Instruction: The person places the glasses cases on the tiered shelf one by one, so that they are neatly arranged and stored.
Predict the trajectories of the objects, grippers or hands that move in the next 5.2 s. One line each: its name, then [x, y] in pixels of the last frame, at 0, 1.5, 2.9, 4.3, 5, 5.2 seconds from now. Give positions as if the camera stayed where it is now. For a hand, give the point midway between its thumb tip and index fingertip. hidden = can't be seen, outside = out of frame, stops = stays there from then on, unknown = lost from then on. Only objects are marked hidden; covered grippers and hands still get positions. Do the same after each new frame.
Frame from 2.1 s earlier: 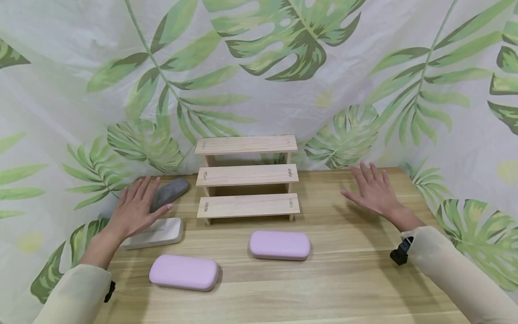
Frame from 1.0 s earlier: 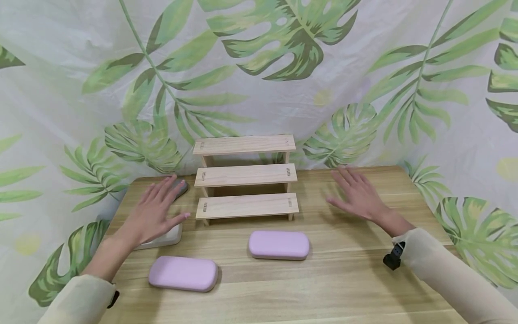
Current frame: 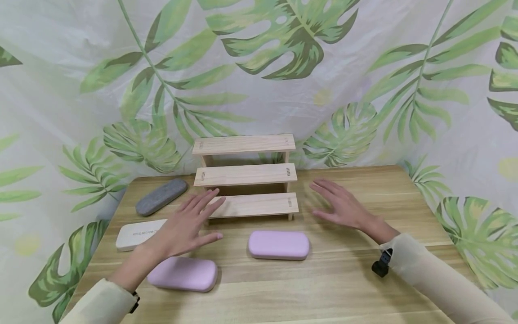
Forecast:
left hand: [215, 216] [254, 242] [264, 245] [266, 244] [260, 245] [258, 245]
right hand: [302, 198] [287, 204] [284, 208] stops

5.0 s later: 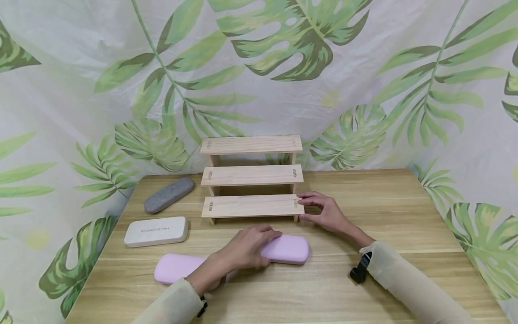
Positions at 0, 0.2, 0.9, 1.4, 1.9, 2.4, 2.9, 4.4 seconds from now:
pink glasses case: [279, 248] [277, 248] [265, 242] [257, 232] [254, 217] [253, 203] [254, 195] [263, 159]
left hand: [265, 245] [264, 245] [250, 240] [241, 230] [237, 216] [237, 202] [237, 194] [247, 160]

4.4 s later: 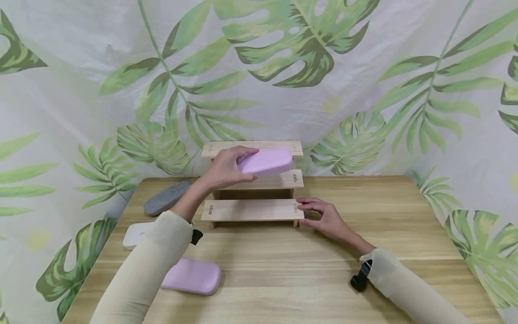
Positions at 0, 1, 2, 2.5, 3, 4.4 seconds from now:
pink glasses case: [265, 163] [276, 153] [283, 148] [284, 146] stops
left hand: [248, 164] [260, 154] [268, 149] [269, 147] [271, 144] [268, 140]

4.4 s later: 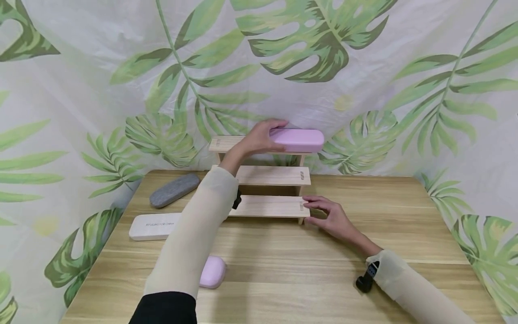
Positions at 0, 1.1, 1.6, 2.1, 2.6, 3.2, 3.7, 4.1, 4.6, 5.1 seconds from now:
left hand: [277, 137] [260, 139] [248, 150] [235, 165] [225, 188] [211, 212] [204, 231] [198, 244] [193, 257] [191, 262]

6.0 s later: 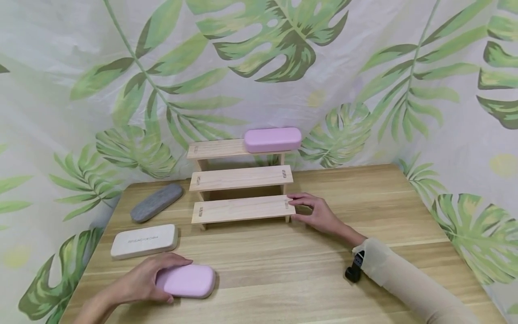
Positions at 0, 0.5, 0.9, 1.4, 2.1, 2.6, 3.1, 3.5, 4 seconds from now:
pink glasses case: [180, 281] [180, 281] [181, 280] [181, 277] [180, 261] [182, 251] [179, 238] [178, 226] [177, 209]
left hand: [176, 279] [177, 279] [177, 278] [177, 274] [174, 259] [176, 249] [172, 238] [170, 227] [169, 209]

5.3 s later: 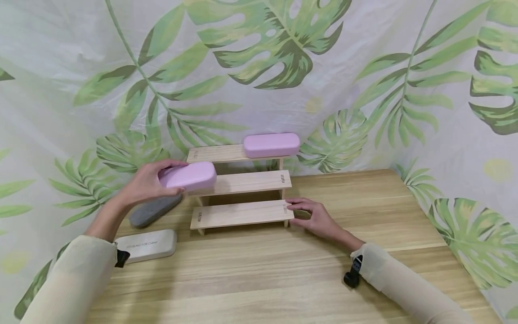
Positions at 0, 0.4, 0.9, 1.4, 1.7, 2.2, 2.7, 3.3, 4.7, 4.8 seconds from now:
pink glasses case: [187, 178] [191, 168] [196, 161] [199, 158] [199, 156] [205, 155] [207, 153] [211, 151] stops
left hand: [177, 177] [180, 169] [187, 162] [190, 158] [191, 156] [196, 155] [199, 153] [202, 151] stops

